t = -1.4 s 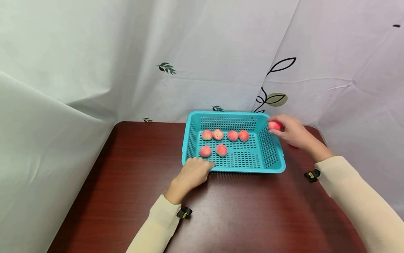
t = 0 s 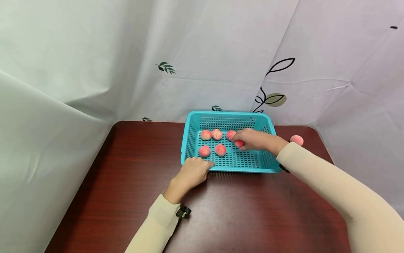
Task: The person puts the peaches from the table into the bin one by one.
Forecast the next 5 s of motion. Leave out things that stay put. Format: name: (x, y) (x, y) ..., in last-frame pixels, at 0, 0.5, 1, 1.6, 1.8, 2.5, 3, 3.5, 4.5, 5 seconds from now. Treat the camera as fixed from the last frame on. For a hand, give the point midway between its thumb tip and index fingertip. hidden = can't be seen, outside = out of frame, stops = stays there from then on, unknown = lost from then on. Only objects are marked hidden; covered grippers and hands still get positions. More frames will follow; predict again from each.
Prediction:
red-pink peach: (240, 143) (234, 146) (235, 150) stops
right hand: (234, 148) (229, 153) (230, 156) (227, 155) (228, 155) (229, 149) (240, 139) (261, 130) (289, 130) (291, 137)

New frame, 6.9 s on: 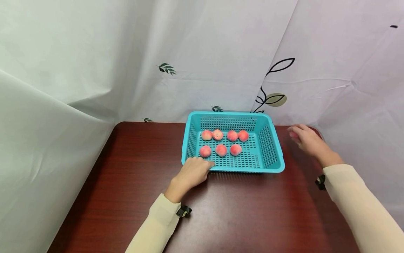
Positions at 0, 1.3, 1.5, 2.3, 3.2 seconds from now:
pale pink peach: (294, 134) (263, 131) (259, 133) (248, 143) (250, 149)
right hand: (289, 135) (257, 134) (253, 136) (244, 149) (244, 153)

